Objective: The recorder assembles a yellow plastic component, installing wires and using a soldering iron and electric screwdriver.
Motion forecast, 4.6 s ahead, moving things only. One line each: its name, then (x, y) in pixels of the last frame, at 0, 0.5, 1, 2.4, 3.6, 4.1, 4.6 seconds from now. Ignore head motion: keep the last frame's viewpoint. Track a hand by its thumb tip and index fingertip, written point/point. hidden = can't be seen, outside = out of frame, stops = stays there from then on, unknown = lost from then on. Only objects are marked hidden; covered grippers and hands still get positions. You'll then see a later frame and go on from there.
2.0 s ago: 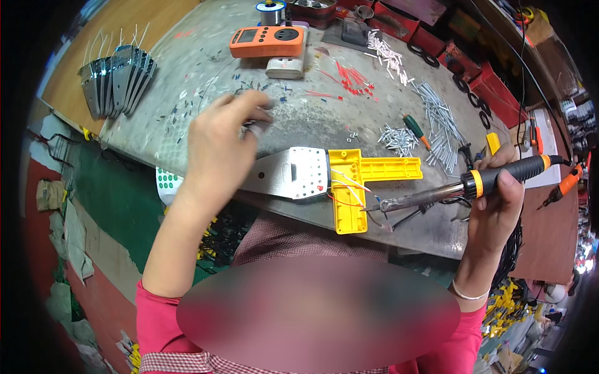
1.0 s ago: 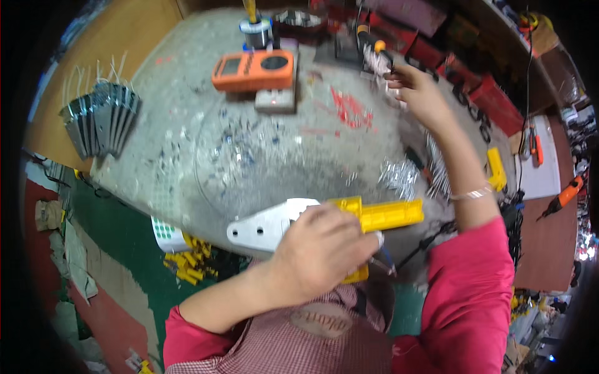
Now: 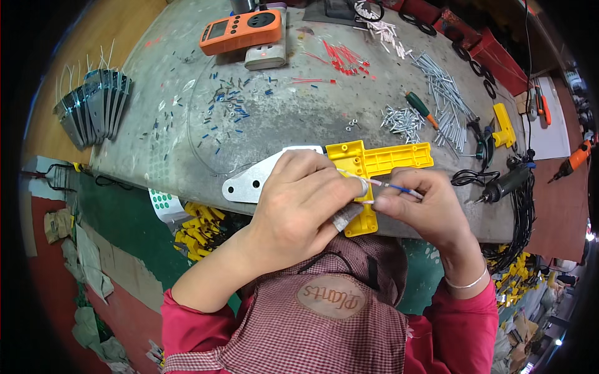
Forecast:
yellow housing with metal heating plate: (316, 161) (316, 168) (331, 168) (340, 162) (311, 178) (311, 181) (338, 102)
green and orange screwdriver: (428, 115) (428, 115) (428, 115) hidden (396, 182) (384, 185) (437, 139)
left hand: (345, 212)/(354, 191) (359, 196)/(372, 182) (353, 201)/(362, 187) (318, 179)/(329, 179) (348, 192)/(345, 179) (349, 192)/(347, 179) (482, 179)/(489, 141)
right hand: (375, 207)/(379, 201) (401, 207)/(404, 188) (387, 203)/(393, 200) (381, 99)/(383, 88) (511, 125)/(469, 185) (482, 125)/(451, 182) (397, 91)/(383, 119)

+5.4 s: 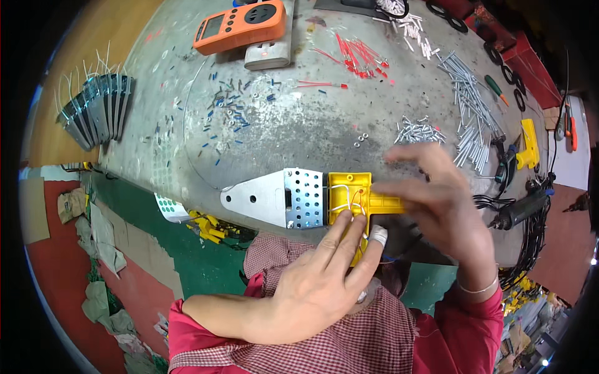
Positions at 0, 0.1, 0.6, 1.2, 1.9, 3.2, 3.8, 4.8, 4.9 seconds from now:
yellow housing with metal heating plate: (316, 198) (319, 199) (321, 198) (305, 191) (303, 193) (323, 189) (326, 187) (300, 178) (293, 174)
yellow plastic housing cover: (529, 147) (529, 147) (529, 147) (529, 147) (540, 140) (478, 204) (485, 230) (344, 209) (342, 208)
black power cord: (485, 202) (485, 202) (485, 202) (432, 200) (476, 213) (440, 204) (432, 203) (469, 210) (469, 210)
left hand: (358, 274)/(375, 235) (356, 266)/(368, 230) (358, 246)/(366, 227) (347, 234)/(377, 205) (351, 237)/(374, 209) (356, 235)/(380, 207) (362, 234)/(375, 209) (345, 266)/(379, 221) (340, 264)/(377, 222)
right hand: (419, 187)/(404, 171) (394, 205)/(374, 193) (469, 235)/(466, 214) (449, 213)/(444, 197) (539, 146)/(541, 121) (460, 203)/(465, 181) (433, 211)/(447, 187) (368, 199)/(382, 195) (368, 199)/(380, 193)

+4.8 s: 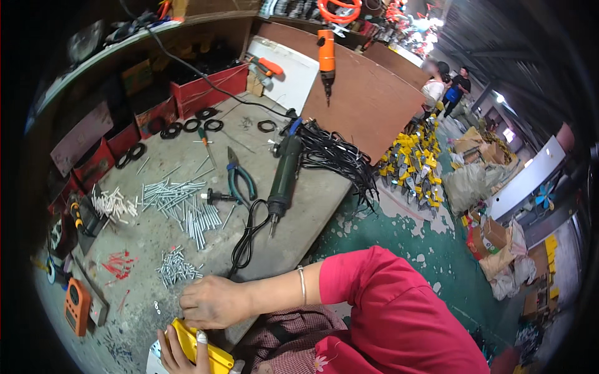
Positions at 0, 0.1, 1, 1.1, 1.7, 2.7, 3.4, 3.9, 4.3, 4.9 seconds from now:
yellow housing with metal heating plate: (164, 355) (162, 356) (162, 356) (163, 357) (180, 350) (171, 356) stops
yellow plastic housing cover: (195, 344) (194, 345) (193, 335) (194, 336) (200, 330) (190, 337) stops
small silver screw: hidden hidden hidden hidden hidden (190, 272) (195, 306) stops
left hand: (239, 363)/(200, 334) (239, 364)/(203, 334) (233, 371)/(206, 339) (234, 371)/(207, 339) (248, 371)/(216, 343) (154, 282)/(153, 261) (162, 337)/(153, 318) (141, 282)/(143, 262) (157, 329)/(144, 306) outside/(212, 373)
right hand: (192, 328)/(198, 316) (191, 328)/(195, 316) (191, 277)/(176, 261) (190, 269)/(174, 256) (189, 247)/(184, 243) (207, 261)/(199, 258) (209, 293)/(212, 288) (223, 294)/(225, 286) (224, 307)/(224, 296) (216, 301)/(223, 285)

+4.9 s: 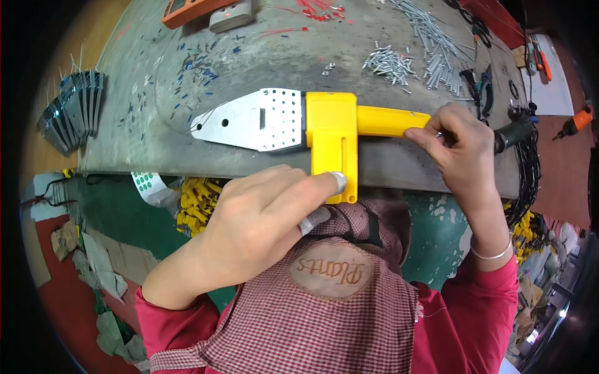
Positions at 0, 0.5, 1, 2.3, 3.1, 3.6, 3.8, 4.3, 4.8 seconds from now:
left hand: (309, 215)/(330, 186) (323, 201)/(355, 167) (326, 201)/(352, 167) (290, 229)/(296, 217) (306, 224)/(308, 212) (269, 184)/(274, 177) (274, 181)/(279, 175) (278, 183)/(281, 174) (287, 207)/(289, 197)
right hand: (410, 134)/(434, 133) (389, 203)/(387, 191) (384, 164)/(406, 142) (328, 237)/(325, 230) (321, 229)/(323, 220) (334, 232)/(333, 222) (326, 229)/(325, 219) (331, 222)/(328, 211) (354, 215)/(345, 209)

